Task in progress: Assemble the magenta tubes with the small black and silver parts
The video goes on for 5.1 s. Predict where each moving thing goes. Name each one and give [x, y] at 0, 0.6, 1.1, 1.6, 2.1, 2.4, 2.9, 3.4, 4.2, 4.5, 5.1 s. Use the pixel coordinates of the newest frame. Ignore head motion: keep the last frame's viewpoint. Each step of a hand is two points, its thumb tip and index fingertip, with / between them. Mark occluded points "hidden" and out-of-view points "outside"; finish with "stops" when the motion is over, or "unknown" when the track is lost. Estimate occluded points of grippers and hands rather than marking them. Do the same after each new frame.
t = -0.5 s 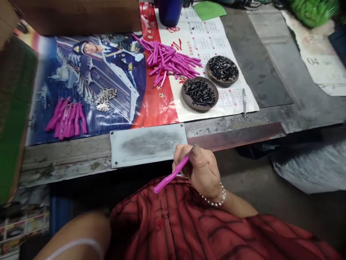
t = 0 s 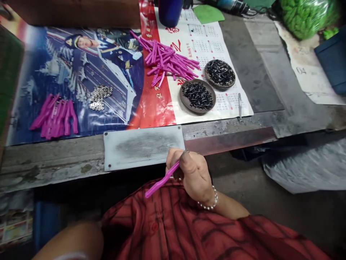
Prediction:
magenta plastic tube: [162, 181] [168, 167] [165, 164] [158, 162] [151, 167] [149, 170] [153, 166] [157, 177] [137, 181] [141, 180] [150, 178]
right hand: [182, 153]/[173, 177] [167, 167]/[161, 180] [166, 163]/[161, 178] [160, 162]/[153, 175] [152, 166]/[152, 182] [150, 168]/[150, 183] [153, 169]/[152, 178] [162, 169]/[157, 183] [204, 133]/[194, 147] [189, 157]/[189, 154] [175, 173]/[174, 180]

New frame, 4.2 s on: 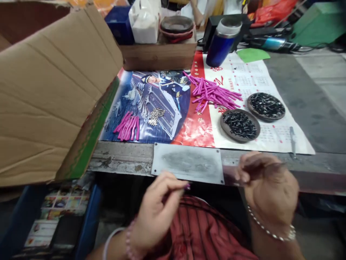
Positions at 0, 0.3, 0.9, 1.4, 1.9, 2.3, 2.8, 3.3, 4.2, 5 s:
magenta plastic tube: [187, 187] [190, 187] [197, 188] [202, 189] [207, 190] [205, 190] [206, 191] [207, 195] [202, 192] [197, 184]
left hand: [179, 187]/[187, 187] [172, 161]/[182, 162] [194, 165]/[201, 168] [198, 191]/[207, 179] [196, 201]/[207, 191] [199, 192]/[207, 191] [203, 198]/[209, 199] [206, 198]/[210, 200] [193, 196]/[200, 184] [195, 187]/[196, 185]
right hand: [257, 161]/[242, 172] [237, 180]/[236, 178] [219, 192]/[217, 198] [213, 185]/[210, 190] [208, 191]/[212, 203] [203, 190]/[202, 192] [207, 187]/[210, 203] [210, 185]/[210, 203] [208, 184]/[209, 195] [196, 186]/[195, 189]

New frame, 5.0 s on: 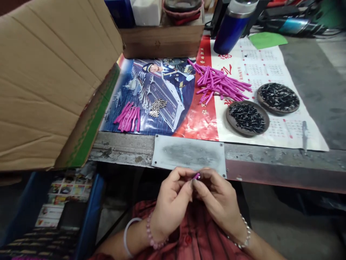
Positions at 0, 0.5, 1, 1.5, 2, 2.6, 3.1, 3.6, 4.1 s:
magenta plastic tube: [197, 177] [191, 172] [191, 172] [196, 183] [195, 186] [123, 107] hidden hidden hidden
white tissue: hidden hidden hidden hidden hidden hidden [70, 182] [72, 187] [107, 214]
left hand: [195, 179]/[196, 177] [187, 181]/[190, 175] [186, 181]/[187, 178] [189, 188]/[197, 183] [184, 188]/[194, 185] [125, 113]/[130, 108] [84, 201]/[86, 195] [81, 180]/[83, 177] [110, 202]/[116, 195]
right hand: [196, 179]/[195, 182] [192, 173]/[191, 180] [192, 174]/[191, 180] [213, 173]/[207, 186] [201, 180]/[200, 187] [264, 143]/[223, 148] unknown

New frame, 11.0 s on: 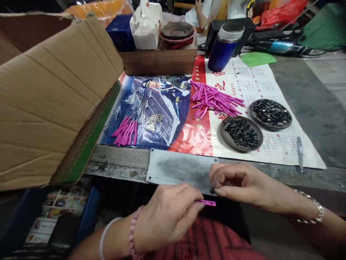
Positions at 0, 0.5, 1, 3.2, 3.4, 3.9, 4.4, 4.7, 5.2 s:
magenta plastic tube: [207, 203] [202, 212] [197, 200] hidden hidden hidden [190, 176] [201, 176] [209, 180]
small black part: [213, 191] [207, 211] [205, 202] hidden hidden hidden hidden hidden hidden
left hand: [202, 204]/[205, 206] [198, 211]/[194, 218] [189, 200]/[195, 198] unknown
right hand: [213, 189]/[222, 198] [209, 211]/[214, 223] [205, 206]/[203, 205] unknown

